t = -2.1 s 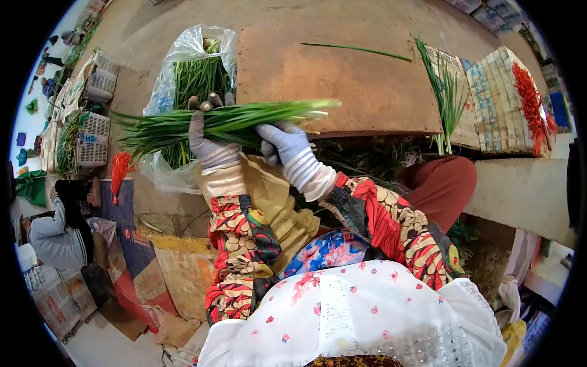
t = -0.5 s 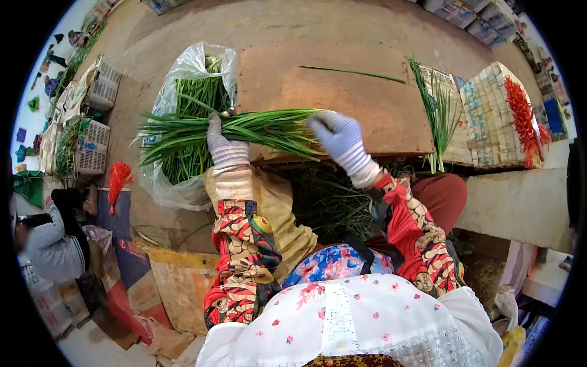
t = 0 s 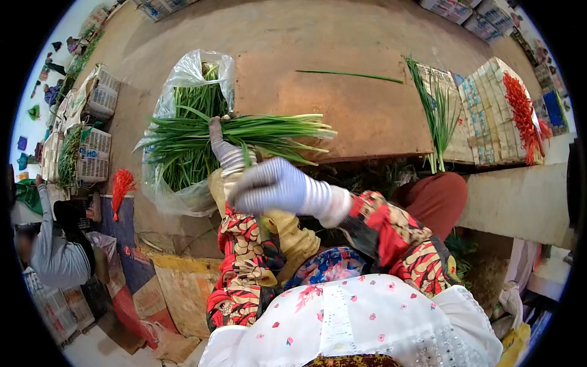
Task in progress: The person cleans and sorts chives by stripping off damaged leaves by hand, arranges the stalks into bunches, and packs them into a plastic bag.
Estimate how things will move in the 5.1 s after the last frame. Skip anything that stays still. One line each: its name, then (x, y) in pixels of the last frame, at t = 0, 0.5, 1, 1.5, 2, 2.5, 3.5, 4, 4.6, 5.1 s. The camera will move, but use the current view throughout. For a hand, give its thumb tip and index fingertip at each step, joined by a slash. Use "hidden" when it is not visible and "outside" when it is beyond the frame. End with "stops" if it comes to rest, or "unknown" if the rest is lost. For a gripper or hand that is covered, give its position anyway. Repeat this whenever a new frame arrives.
large bunch of chives: (234, 133) (237, 135) (244, 137) (246, 140) (235, 147) (233, 152) (227, 160) (198, 189) (191, 192) (197, 191)
left hand: (211, 117)/(219, 119) (213, 118)/(220, 121) (212, 124)/(217, 127) (199, 137)/(209, 136) (193, 144)/(201, 144) (188, 151)/(198, 149) (183, 144)/(189, 144) (146, 194)/(150, 183) (156, 190)/(155, 178) (162, 190)/(157, 168)
right hand: (241, 208)/(233, 204) (352, 195)/(354, 187) (310, 151)/(318, 151) (311, 136)/(314, 120) (337, 134)/(332, 137) (305, 125)/(300, 120) (308, 171)/(308, 164) (341, 195)/(338, 183) (246, 190)/(247, 184) (245, 190)/(246, 186)

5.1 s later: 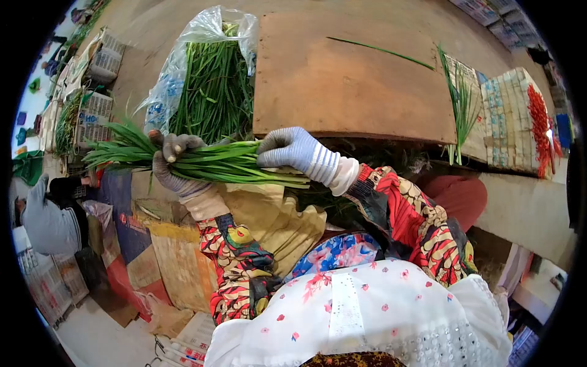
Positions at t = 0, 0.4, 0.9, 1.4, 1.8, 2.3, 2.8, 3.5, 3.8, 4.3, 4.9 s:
large bunch of chives: (202, 160) (198, 170) (201, 157) (203, 150) (205, 147) (202, 157) (214, 154) (209, 160) (210, 160) (207, 157) (209, 155)
left hand: (159, 157)/(155, 131) (143, 172)/(142, 168) (148, 158)/(146, 152) (152, 149)/(153, 140) (151, 150)/(149, 139) (145, 156)/(142, 149) (156, 141)/(156, 130) (151, 150)/(151, 144) (149, 150)/(146, 143) (152, 154)/(146, 135) (156, 144)/(153, 134)
right hand: (260, 161)/(259, 157) (349, 172)/(349, 169) (288, 158)/(278, 158) (321, 172)/(315, 169) (320, 157)/(320, 134) (363, 176)/(364, 173) (301, 156)/(303, 150) (346, 161)/(352, 160) (325, 179)/(314, 164) (282, 177)/(280, 165) (277, 186)/(286, 179)

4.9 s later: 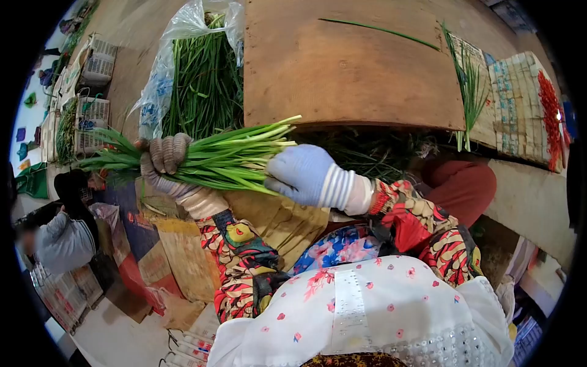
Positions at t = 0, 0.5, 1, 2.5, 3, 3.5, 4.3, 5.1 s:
large bunch of chives: (197, 161) (201, 159) (207, 157) (206, 180) (197, 161) (147, 144) (406, 11) (395, 61)
left hand: (143, 154)/(138, 146) (138, 154)/(136, 153) (140, 155)/(136, 142) (156, 180)/(154, 163) (180, 180)/(185, 165) (139, 141)/(142, 122) (446, 29)/outside (352, 65)/(358, 59)
right hand: (271, 185)/(281, 177) (366, 192)/(353, 154) (284, 126)/(279, 126) (269, 150)/(246, 118) (143, 102)/(156, 94) (361, 184)/(352, 142) (374, 38)/outside (415, 57)/(398, 47)

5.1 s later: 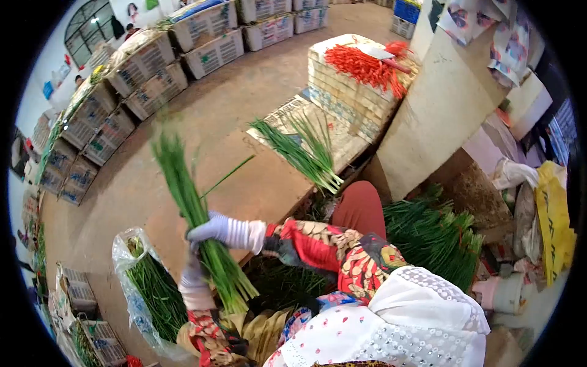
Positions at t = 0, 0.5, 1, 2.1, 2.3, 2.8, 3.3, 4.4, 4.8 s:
large bunch of chives: (202, 229) (231, 236) (170, 289) (175, 279) (188, 280) (199, 263) (207, 266) (176, 265) (164, 248)
single chive stalk: (227, 175) (227, 175) (215, 188) hidden hidden hidden hidden hidden hidden
medium bunch of chives: (298, 156) (298, 156) (298, 156) (298, 156) (297, 154) (289, 147) (217, 202) hidden hidden
left hand: (189, 250)/(201, 234) (252, 260)/(253, 250) (164, 290)/(164, 283) (167, 274)/(168, 269) (183, 272)/(185, 266) (209, 262)/(213, 252) (206, 268)/(218, 247) (196, 249)/(162, 223) (183, 247)/(159, 214)
right hand: (190, 234)/(188, 231) (207, 206)/(203, 186) (239, 168)/(236, 157) (321, 194)/(333, 161) (324, 188)/(334, 161) (318, 177)/(323, 175) (239, 236)/(248, 243) (201, 272)/(180, 236) (196, 287)/(176, 270)

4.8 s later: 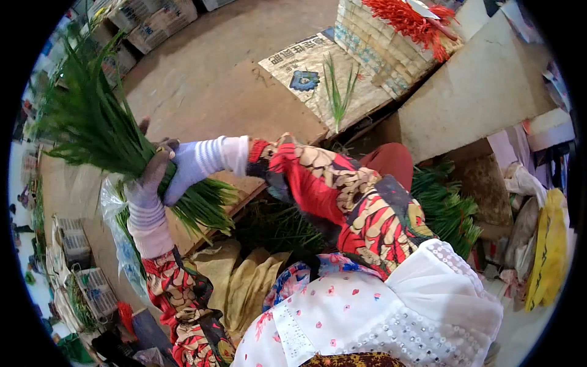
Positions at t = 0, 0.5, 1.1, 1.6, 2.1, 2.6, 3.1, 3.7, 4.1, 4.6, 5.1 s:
large bunch of chives: (142, 161) (154, 233) (171, 282) (167, 289) (168, 295) (159, 296) (155, 297) (171, 295) (157, 299) (159, 303) (155, 298)
small sprig of chives: (338, 95) (339, 89) (349, 91) (131, 261) hidden hidden hidden hidden hidden hidden hidden
left hand: (161, 160)/(143, 124) (119, 229)/(116, 218) (138, 294)/(134, 289) (142, 305)/(137, 293) (141, 313)/(145, 314) (140, 314)/(143, 314) (138, 310)/(138, 308) (141, 317)/(143, 317) (138, 320)/(139, 318) stops
right hand: (167, 208)/(153, 189) (340, 106)/(354, 94) (353, 101)/(359, 102) (128, 255)/(135, 247) (171, 257)/(167, 254) (198, 267)/(195, 260) (183, 272)/(180, 267) (290, 193)/(283, 191) (194, 286)/(187, 280) (174, 289)/(177, 287) (182, 280)/(178, 276)

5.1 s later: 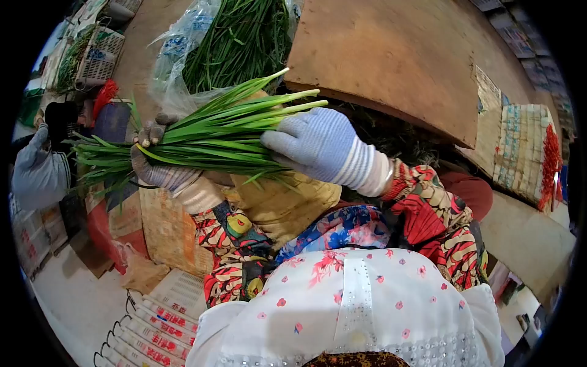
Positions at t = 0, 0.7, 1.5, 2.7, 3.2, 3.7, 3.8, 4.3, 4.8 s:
large bunch of chives: (202, 140) (202, 136) (201, 134) (215, 120) (273, 116) (427, 20) (455, 54) (377, 75) (534, 223)
red plastic tie: hidden hidden hidden hidden hidden hidden hidden (542, 180) (442, 80)
left hand: (136, 148)/(138, 145) (143, 142)/(145, 138) (143, 138)/(146, 130) (147, 117)/(155, 111) (202, 45)/(225, 36) outside outside outside unknown
right hand: (284, 152)/(281, 142) (263, 151)/(257, 142) (263, 138)/(259, 128) (307, 163)/(322, 158) (341, 148)/(346, 146) (535, 191)/(533, 187) (538, 198)/(535, 194) (537, 178)/(535, 176) (485, 134)/(485, 131)

